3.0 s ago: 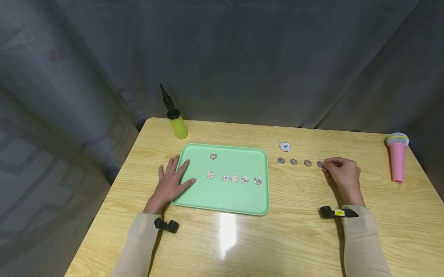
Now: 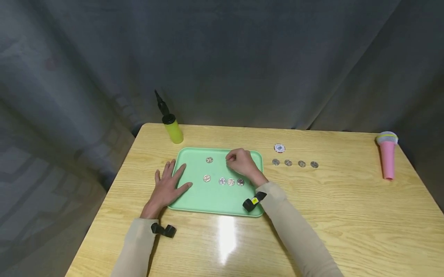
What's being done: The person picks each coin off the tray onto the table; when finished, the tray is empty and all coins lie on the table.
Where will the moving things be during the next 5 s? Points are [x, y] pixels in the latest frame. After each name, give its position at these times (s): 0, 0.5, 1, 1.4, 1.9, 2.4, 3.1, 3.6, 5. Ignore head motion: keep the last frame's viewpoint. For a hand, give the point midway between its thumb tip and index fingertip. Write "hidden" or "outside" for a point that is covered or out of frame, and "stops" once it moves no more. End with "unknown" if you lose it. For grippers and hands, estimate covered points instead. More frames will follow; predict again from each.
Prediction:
silver coin: [210, 160] [210, 160] [210, 160] [210, 160] [210, 160] [209, 160] [210, 159] [211, 158] [230, 157]
right hand: [229, 161] [222, 161] [216, 160] [212, 159] [209, 160] [209, 158] [209, 159] [209, 160] [231, 155]

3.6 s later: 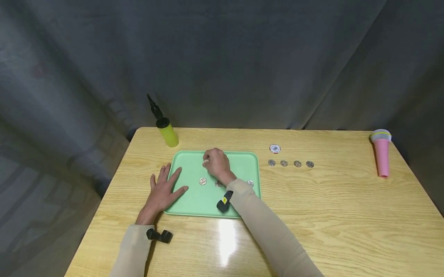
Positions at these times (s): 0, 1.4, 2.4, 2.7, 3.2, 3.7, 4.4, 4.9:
silver coin: [206, 161] [225, 159] [258, 159] [269, 159] [288, 161] [302, 161] [320, 164] [322, 164]
right hand: [205, 163] [227, 157] [263, 157] [276, 157] [295, 158] [310, 158] [327, 162] [331, 163]

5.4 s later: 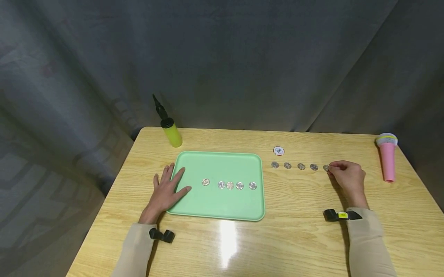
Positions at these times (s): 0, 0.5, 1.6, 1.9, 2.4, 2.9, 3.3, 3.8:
right hand: [335, 166] [337, 162] [291, 165] [277, 168] [260, 178] [254, 183] [253, 185] [251, 187]

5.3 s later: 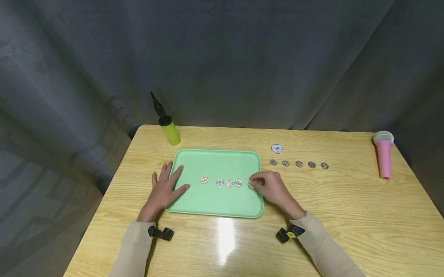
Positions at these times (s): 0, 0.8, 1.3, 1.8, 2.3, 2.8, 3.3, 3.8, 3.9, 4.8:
silver coin: [251, 185] [268, 180] [274, 179] [276, 176] stops
right hand: [253, 184] [272, 179] [279, 179] [281, 175] [280, 173] [280, 173] [282, 170] [271, 170] [268, 170] [241, 179]

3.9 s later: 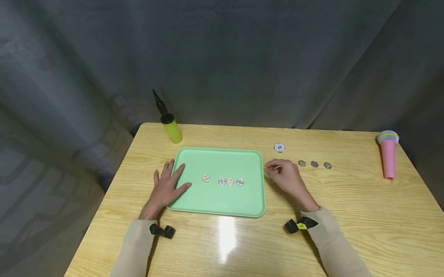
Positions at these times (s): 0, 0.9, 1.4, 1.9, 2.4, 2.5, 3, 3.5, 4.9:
silver coin: [240, 182] [240, 182] [240, 182] [240, 182] [240, 182] [240, 182] [241, 182] [241, 182] [265, 176]
right hand: [270, 170] [243, 178] [240, 181] [239, 184] [238, 184] [238, 185] [239, 186] [241, 183] [270, 174]

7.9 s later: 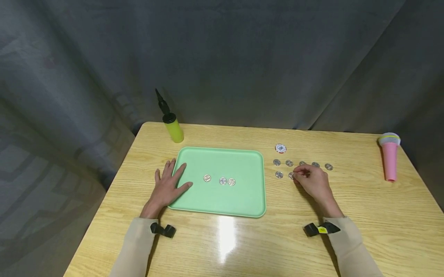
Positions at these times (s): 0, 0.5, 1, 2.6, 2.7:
right hand: [299, 174] [294, 169] [279, 167] [232, 180] [231, 182]

